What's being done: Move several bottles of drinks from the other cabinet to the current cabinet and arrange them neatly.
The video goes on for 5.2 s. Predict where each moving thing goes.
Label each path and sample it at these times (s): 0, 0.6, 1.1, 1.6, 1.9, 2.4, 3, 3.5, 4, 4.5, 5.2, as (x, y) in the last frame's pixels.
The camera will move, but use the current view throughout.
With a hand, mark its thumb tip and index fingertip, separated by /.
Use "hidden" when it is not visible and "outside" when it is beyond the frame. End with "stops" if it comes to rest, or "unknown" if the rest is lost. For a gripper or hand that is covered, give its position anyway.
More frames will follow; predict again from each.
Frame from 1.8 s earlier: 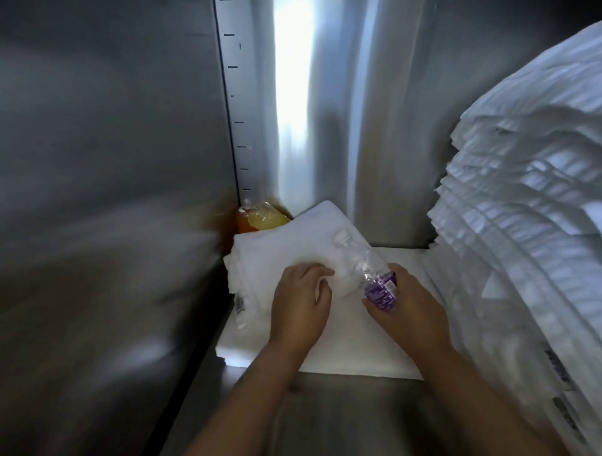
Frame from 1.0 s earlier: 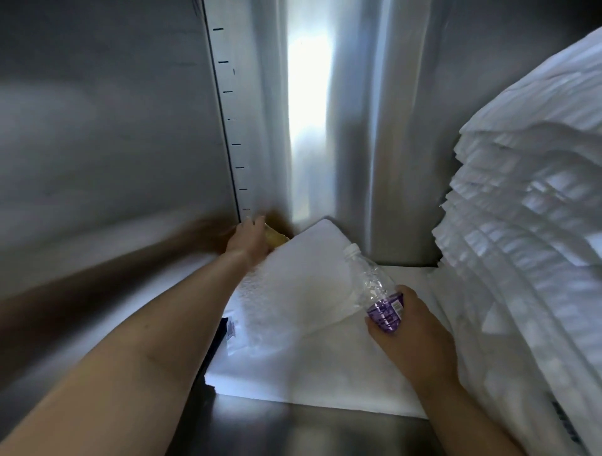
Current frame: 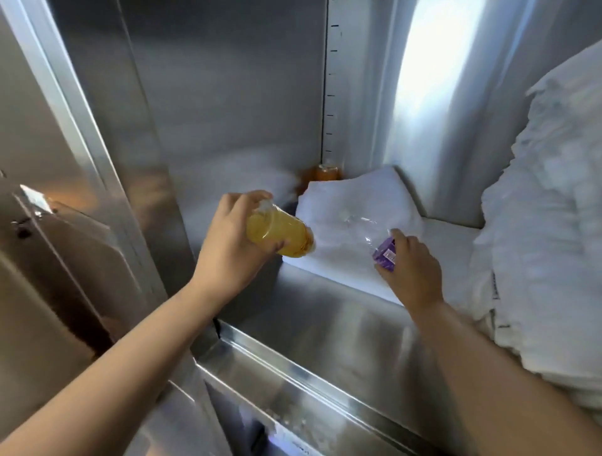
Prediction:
clear water bottle with purple label: (378, 243) (64, 455) hidden hidden hidden hidden hidden hidden hidden hidden hidden
yellow Mogu Mogu drink bottle: (280, 232) outside hidden hidden hidden hidden hidden hidden hidden hidden hidden
left hand: (284, 246)/(271, 198) outside unknown
right hand: (376, 265)/(394, 235) (124, 442)/(167, 367) unknown

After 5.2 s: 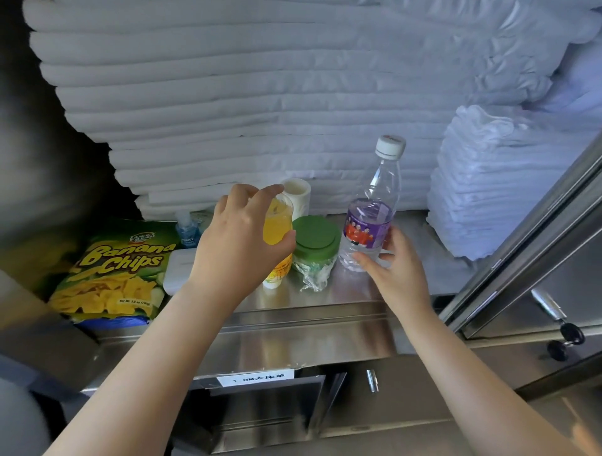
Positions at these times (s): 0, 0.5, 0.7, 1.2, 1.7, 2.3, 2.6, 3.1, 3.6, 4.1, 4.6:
clear water bottle with purple label: (371, 209) (369, 199) (368, 192) (367, 189) (365, 183) (343, 177) (332, 175) stops
yellow Mogu Mogu drink bottle: (277, 237) (277, 236) (276, 235) (277, 236) (276, 236) (276, 235) (277, 236) (271, 238) (233, 223) (304, 231) (323, 232)
left hand: (290, 229)/(281, 182) (290, 230)/(281, 182) (290, 230)/(281, 183) (290, 230)/(281, 184) (290, 231)/(281, 183) (291, 231)/(282, 184) (291, 231)/(283, 184) (287, 231)/(277, 181) (251, 201)/(219, 160) (279, 217)/(248, 198) (316, 270)/(294, 224)
right hand: (350, 254)/(372, 225) (355, 247)/(376, 221) (361, 243)/(372, 216) (357, 231)/(376, 206) (364, 221)/(377, 202) (338, 215)/(352, 199) (327, 213)/(343, 200) (341, 212)/(356, 195) (261, 282)/(272, 225) (343, 253)/(361, 228) (371, 212)/(371, 190)

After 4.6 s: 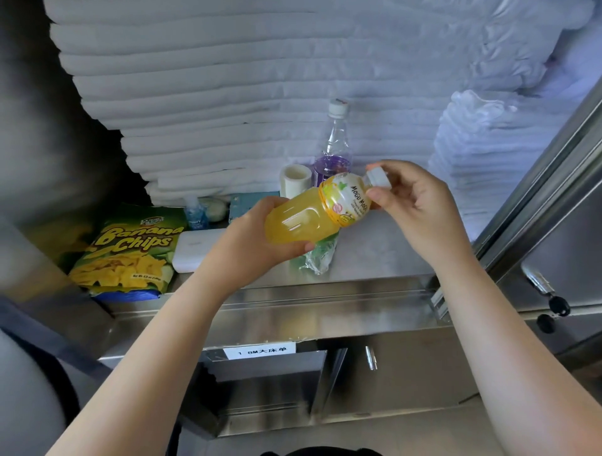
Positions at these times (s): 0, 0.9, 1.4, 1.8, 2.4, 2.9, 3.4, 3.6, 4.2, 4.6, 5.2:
yellow Mogu Mogu drink bottle: (322, 208) (335, 188) (366, 203) (369, 209) (373, 195) (369, 180) (364, 179) (364, 184) (364, 184) hidden hidden
left hand: (315, 244)/(295, 203) (344, 231)/(310, 181) (355, 249)/(352, 187) (358, 254)/(355, 201) (373, 239)/(366, 197) (371, 229)/(365, 195) (370, 232)/(367, 212) (345, 238)/(343, 225) (568, 355)/(572, 338) unknown
right hand: (366, 189)/(366, 168) (344, 171)/(344, 143) (366, 191)/(362, 160) (371, 206)/(382, 174) (375, 214)/(383, 195) (371, 198)/(380, 183) (365, 214)/(376, 194) (371, 240)/(376, 225) outside unknown

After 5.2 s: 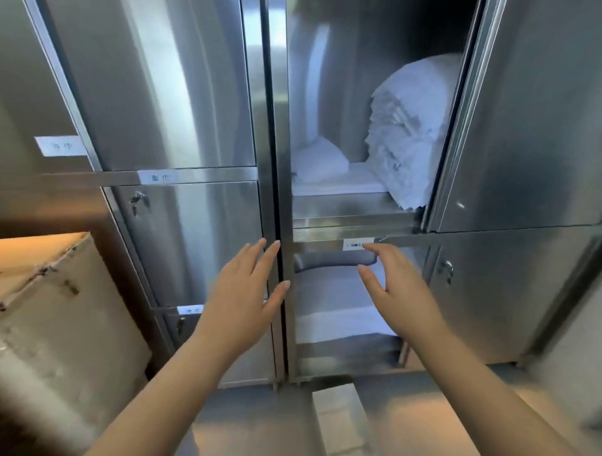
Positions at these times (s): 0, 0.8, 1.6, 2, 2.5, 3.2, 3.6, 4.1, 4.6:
orange Mogu Mogu drink bottle: hidden (286, 150) (286, 150) (286, 150) (287, 152) (293, 144) (308, 144) (308, 147) (319, 145)
left hand: (286, 280)/(276, 238) (343, 142)/(331, 124) (305, 148)/(297, 144) (301, 152)/(294, 147) (300, 153)/(292, 148) (300, 152)/(293, 148) (302, 150)/(291, 143) (309, 147)/(297, 144) (328, 151)/(312, 138)
right hand: (361, 264)/(361, 242) (365, 143)/(364, 131) (323, 145)/(320, 143) (303, 143)/(300, 140) (288, 151)/(290, 151) (295, 148)/(291, 135) (309, 155)/(313, 137) (317, 151)/(315, 146) (326, 143)/(321, 146)

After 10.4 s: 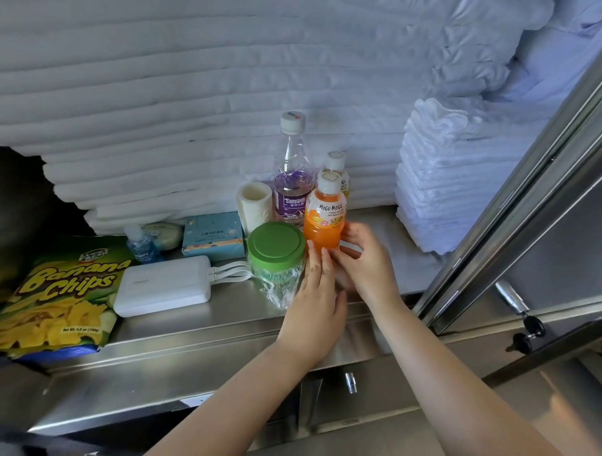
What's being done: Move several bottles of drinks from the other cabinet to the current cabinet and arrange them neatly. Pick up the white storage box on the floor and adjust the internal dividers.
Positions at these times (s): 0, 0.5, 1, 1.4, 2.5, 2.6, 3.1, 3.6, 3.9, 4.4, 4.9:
left hand: (341, 285)/(323, 241) (342, 291)/(326, 248) (362, 349)/(357, 309) outside unknown
right hand: (325, 247)/(336, 227) (333, 250)/(334, 223) (388, 356)/(383, 318) outside unknown

